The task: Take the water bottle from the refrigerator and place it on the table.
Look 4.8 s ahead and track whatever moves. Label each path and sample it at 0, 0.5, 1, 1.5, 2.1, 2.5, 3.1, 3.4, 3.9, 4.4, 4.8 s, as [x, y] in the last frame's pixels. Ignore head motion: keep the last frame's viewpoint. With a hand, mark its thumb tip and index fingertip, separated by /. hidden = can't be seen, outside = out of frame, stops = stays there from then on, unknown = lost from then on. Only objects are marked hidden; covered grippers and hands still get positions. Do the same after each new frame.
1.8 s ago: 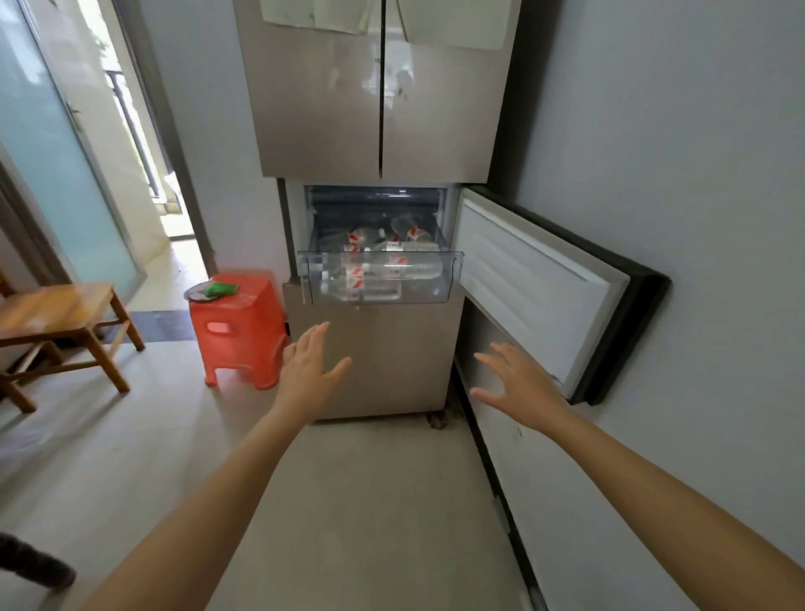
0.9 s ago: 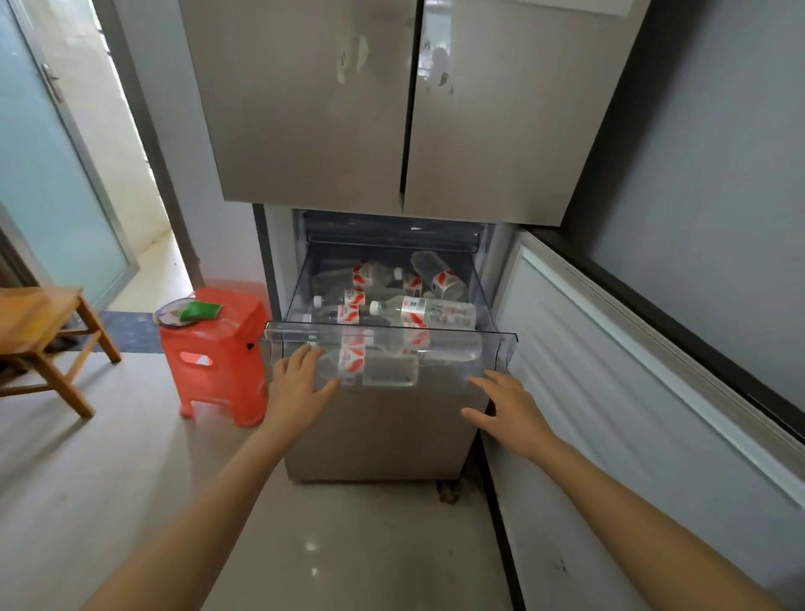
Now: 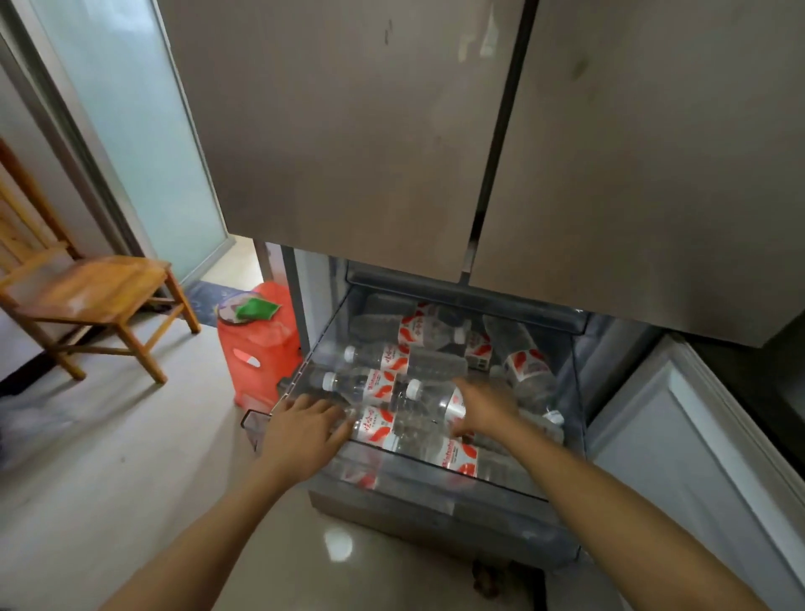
clear water bottle with red label: [470, 409] [531, 388] [574, 413] [569, 420] [547, 409] [540, 412] [483, 358] [411, 340] [318, 443] outside outside
clear water bottle with red label: [470, 460] [470, 460] [477, 459] [434, 381] [371, 381] [366, 378] [283, 310] [211, 350] [109, 504] outside hidden
left hand: [347, 416]/[333, 439] [362, 406]/[360, 396] [403, 447]/[408, 439] [457, 367]/[444, 348] [408, 384]/[350, 315] [399, 385]/[343, 326] [302, 281]/[240, 252] [195, 280]/[207, 277] [109, 426]/[109, 417] outside unknown
right hand: [449, 434]/[449, 384] [502, 395]/[550, 346] [546, 416]/[609, 382] [542, 420]/[606, 385] [514, 407]/[573, 373] [508, 414]/[563, 376] [453, 363]/[500, 303] [392, 344]/[433, 283] [292, 441]/[333, 357] outside/[236, 609] outside

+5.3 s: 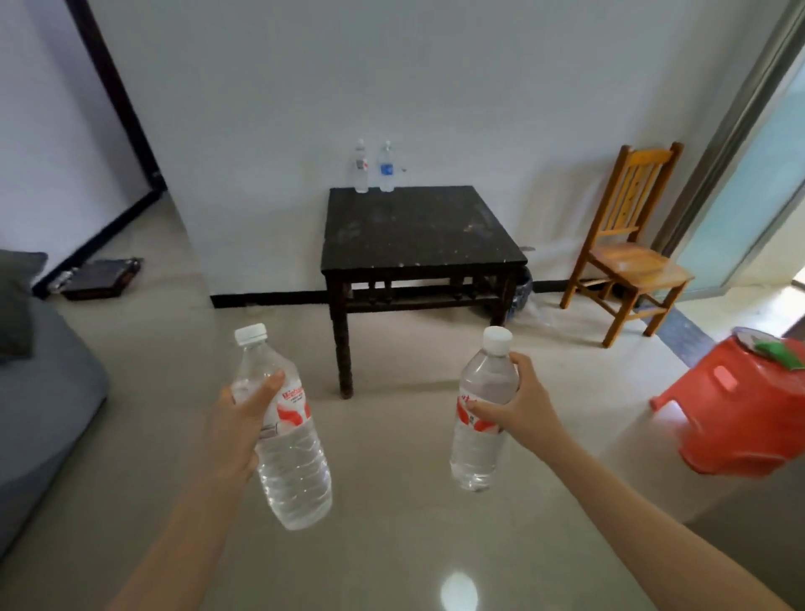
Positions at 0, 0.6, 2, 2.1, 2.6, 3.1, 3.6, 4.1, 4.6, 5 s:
clear water bottle with red label: [483, 411] [324, 323] [268, 211] [272, 202] [293, 182] [318, 186] [364, 202] [395, 206] [427, 188] [435, 172]
clear water bottle with red label: [282, 428] [148, 355] [157, 200] [169, 192] [214, 174] [275, 164] [339, 178] [376, 179] [406, 171] [409, 170]
left hand: [284, 374]/[284, 385] [147, 301]/[143, 311] [156, 168]/[148, 171] [168, 162]/[159, 163] [214, 148]/[209, 149] [277, 140]/[277, 143] [340, 156]/[343, 157] [377, 164]/[378, 160] [407, 161]/[403, 156] [411, 160]/[405, 155]
right hand: [464, 405]/[493, 357] [286, 312]/[313, 275] [235, 190]/[261, 174] [241, 181]/[266, 166] [269, 161]/[291, 150] [298, 162]/[319, 156] [348, 176]/[367, 172] [382, 180]/[401, 178] [414, 165]/[432, 162] [421, 154]/[437, 150]

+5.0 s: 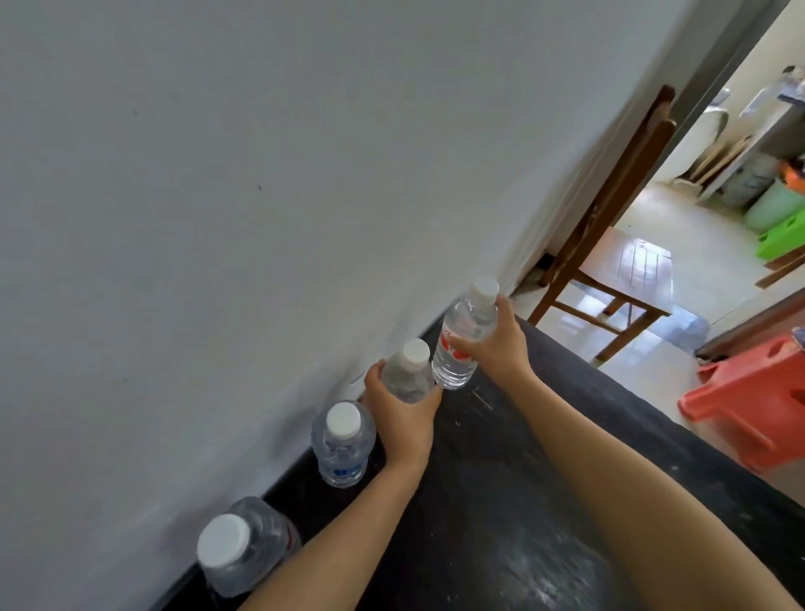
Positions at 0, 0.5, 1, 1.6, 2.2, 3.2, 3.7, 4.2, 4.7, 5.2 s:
clear water bottle with red label: [464, 336] [441, 334] [440, 329] [440, 329] [440, 329] [440, 329] [440, 329] hidden hidden hidden
left hand: [441, 381]/[389, 358] [435, 389]/[371, 365] [458, 452]/[392, 404] outside/[415, 530] outside unknown
right hand: [447, 333]/[481, 298] [426, 341]/[458, 292] [502, 438]/[513, 369] outside/[597, 548] outside unknown

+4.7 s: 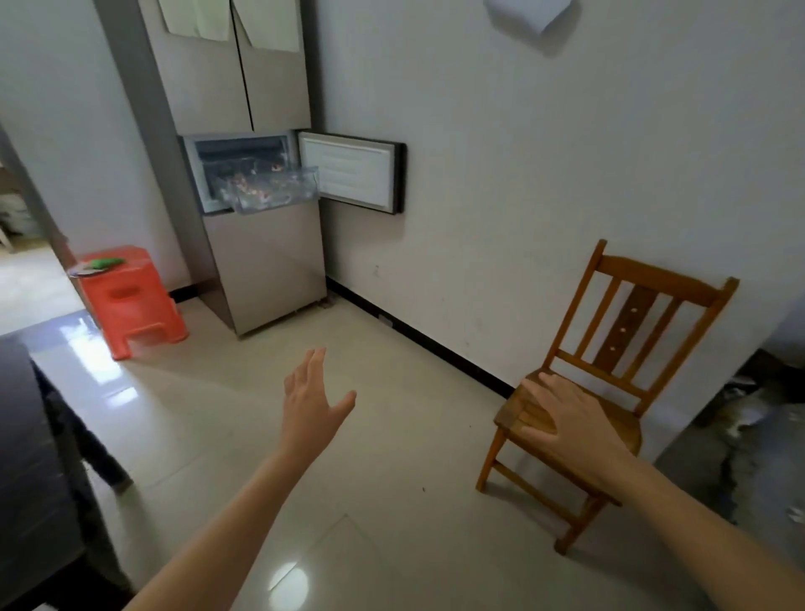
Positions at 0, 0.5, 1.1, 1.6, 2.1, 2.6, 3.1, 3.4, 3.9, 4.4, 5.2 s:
left hand: [351, 389]/[319, 345] [416, 316]/[388, 285] [350, 285]/[318, 265] [326, 247]/[299, 229] [306, 201]/[283, 184] [287, 194]/[267, 180] [276, 183]/[259, 171] [282, 177]/[266, 166] [267, 172]/[252, 172] [235, 174]/[228, 181] [231, 172]/[227, 178]
right hand: [516, 417]/[522, 368] [539, 316]/[531, 298] [454, 281]/[443, 258] [405, 237]/[399, 219] [370, 197]/[365, 184] [341, 188]/[336, 178] [320, 172]/[317, 164] [313, 164]/[310, 157] [291, 167]/[285, 162] [258, 174]/[250, 172] [245, 185]/[230, 181]

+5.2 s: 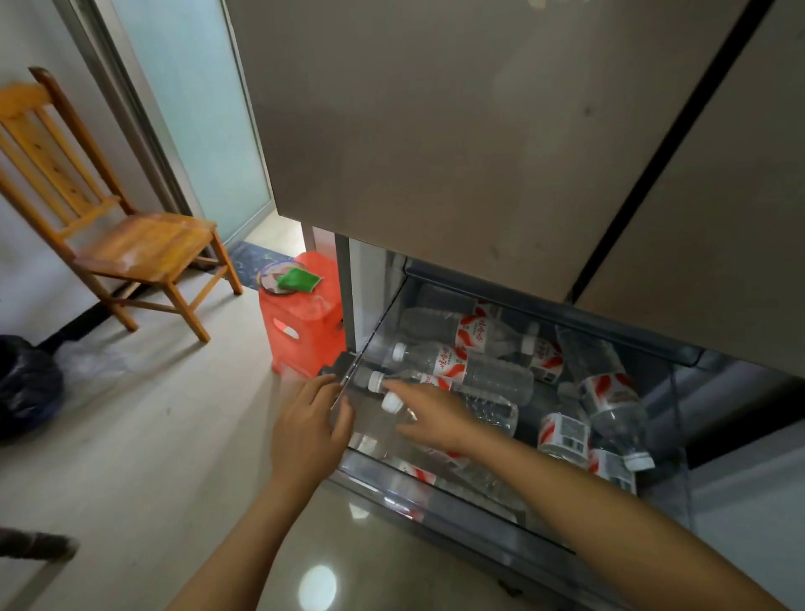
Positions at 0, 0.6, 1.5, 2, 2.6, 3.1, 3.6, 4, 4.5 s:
clear water bottle with red label: [450, 447] [541, 470] [538, 464] [537, 464] [527, 460] [584, 427] [609, 517] outside outside
clear water bottle with red label: [428, 493] [428, 493] [435, 453] [428, 451] [407, 435] [468, 426] [408, 473] outside hidden
left hand: [343, 395]/[339, 392] [415, 449]/[409, 425] [409, 429]/[416, 407] [448, 434]/[433, 393] [429, 470]/[442, 411] [496, 411]/[460, 354] [454, 444]/[374, 356] outside unknown
right hand: [397, 423]/[377, 378] [536, 470]/[560, 422] [532, 457]/[564, 410] [529, 457]/[561, 401] [512, 484]/[543, 413] [559, 444]/[648, 362] [564, 523]/outside outside unknown

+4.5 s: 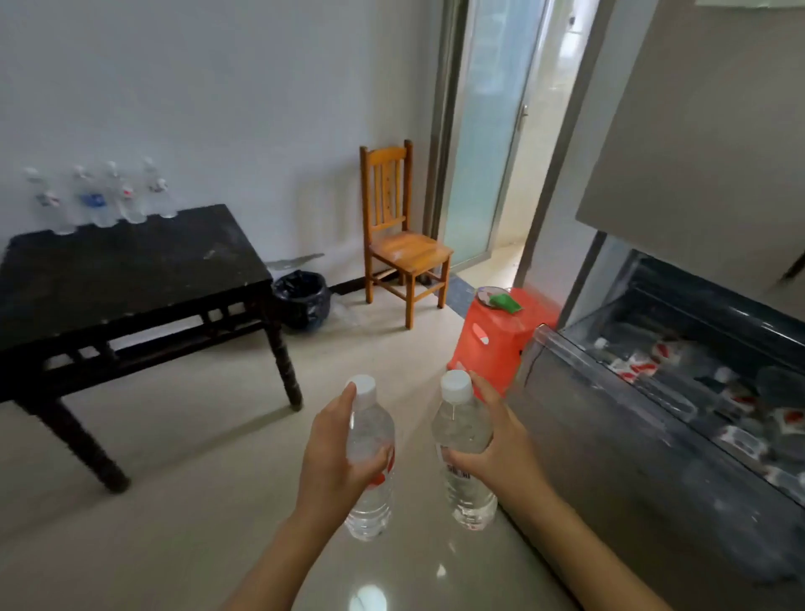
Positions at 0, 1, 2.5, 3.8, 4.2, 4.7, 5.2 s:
clear water bottle with red label: [464, 451] outside outside outside outside [37, 210] [77, 198]
clear water bottle with red label: [367, 459] outside outside outside outside outside outside
left hand: [390, 450]/[356, 377] outside outside outside outside outside outside
right hand: [439, 447]/[465, 373] outside outside outside outside [32, 207]/[57, 194] [68, 196]/[92, 186]

